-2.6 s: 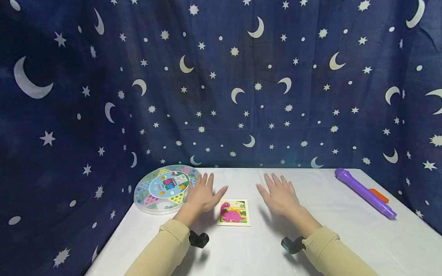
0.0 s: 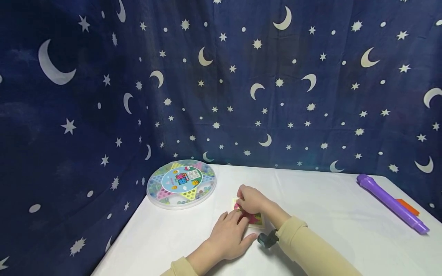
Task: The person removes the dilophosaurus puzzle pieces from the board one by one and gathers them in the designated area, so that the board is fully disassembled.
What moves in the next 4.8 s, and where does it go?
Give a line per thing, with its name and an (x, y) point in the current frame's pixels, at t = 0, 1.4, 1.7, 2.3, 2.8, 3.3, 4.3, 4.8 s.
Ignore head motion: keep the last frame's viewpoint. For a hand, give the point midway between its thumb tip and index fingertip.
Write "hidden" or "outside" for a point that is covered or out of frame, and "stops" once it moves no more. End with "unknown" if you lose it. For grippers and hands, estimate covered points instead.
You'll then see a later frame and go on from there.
pink dinosaur head puzzle piece: (238, 205) (264, 198) (267, 198) hidden hidden hidden hidden hidden
cream puzzle piece with pink tab: (245, 206) (245, 206) (245, 206) (245, 206) hidden hidden (241, 205) (254, 195)
left hand: (254, 231) (251, 225) stops
right hand: (239, 202) (266, 196) (269, 197) (255, 198) (242, 206) (241, 206) (243, 208) (257, 195)

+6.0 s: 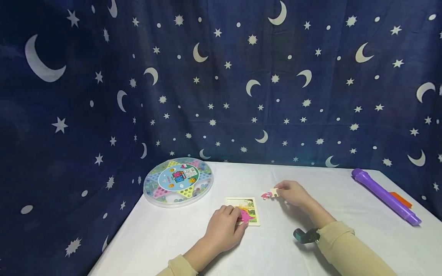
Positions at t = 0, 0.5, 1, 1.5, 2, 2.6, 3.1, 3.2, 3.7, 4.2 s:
cream puzzle piece with pink tab: (274, 192) (279, 194) (278, 195) (280, 196) stops
right hand: (279, 192) (285, 194) (284, 195) (263, 195) (253, 201) (247, 203) (248, 203) (248, 203) (248, 202) (255, 199)

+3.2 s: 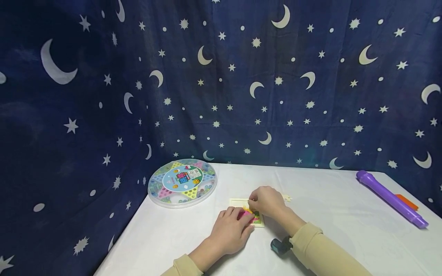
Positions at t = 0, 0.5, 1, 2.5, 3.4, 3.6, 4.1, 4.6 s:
cream and green corner puzzle piece: hidden (253, 204) (258, 201) (299, 200) stops
left hand: (256, 223) (256, 222) (255, 222) (237, 220) stops
right hand: (252, 204) (252, 203) (259, 200) (302, 196) (304, 200) (292, 198) (256, 200) (241, 212)

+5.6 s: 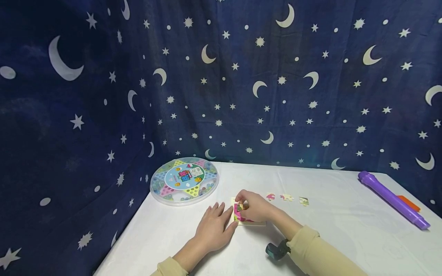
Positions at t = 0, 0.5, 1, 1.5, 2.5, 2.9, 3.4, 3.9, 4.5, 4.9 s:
pink and dark green puzzle piece: (238, 208) (238, 208) (258, 206) (270, 207) hidden hidden hidden hidden hidden hidden
pink and yellow puzzle piece: (248, 211) (248, 211) (248, 211) (248, 211) (248, 211) (248, 211) (248, 209) (248, 207) (250, 206) (261, 202)
right hand: (239, 211) (241, 210) (259, 204) (271, 208) (264, 208) (253, 208) (250, 211) (250, 209) (252, 205) (262, 202)

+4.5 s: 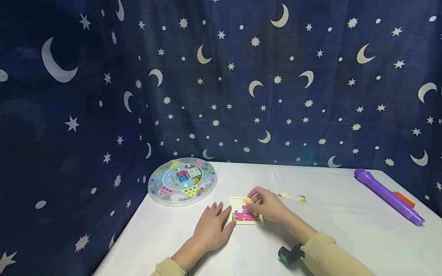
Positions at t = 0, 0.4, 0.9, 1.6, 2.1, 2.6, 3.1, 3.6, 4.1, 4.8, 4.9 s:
pink and yellow puzzle piece: (247, 205) (259, 200) (275, 200) (287, 208) (288, 210) hidden hidden hidden hidden hidden hidden
yellow and green puzzle piece: (254, 210) (254, 210) (254, 210) (254, 210) (254, 210) (254, 210) (254, 210) (253, 209) (253, 209) (259, 203) (262, 203)
right hand: (249, 204) (259, 201) (276, 198) (291, 205) (289, 208) (265, 205) (254, 212) (254, 213) (254, 213) (261, 206) (264, 206)

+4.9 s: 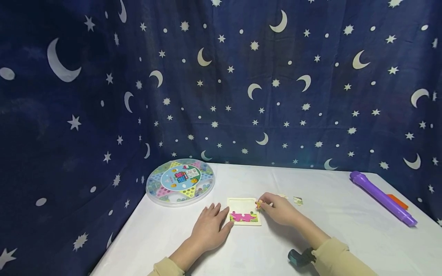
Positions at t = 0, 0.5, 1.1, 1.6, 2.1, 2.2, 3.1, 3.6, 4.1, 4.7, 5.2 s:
yellow and green puzzle piece: (260, 204) (280, 207) (298, 213) (299, 213) (303, 215) (303, 215) (303, 215) (303, 215) (303, 215) (303, 215) hidden
pink and lime corner puzzle piece: (235, 217) (235, 217) (235, 217) (235, 217) (235, 217) (235, 217) (235, 217) (234, 216) (238, 215) (261, 218) (269, 225)
right hand: (261, 207) (282, 209) (300, 211) (298, 212) (263, 211) (256, 212) (237, 218) (238, 216) (240, 212) (263, 214) (271, 222)

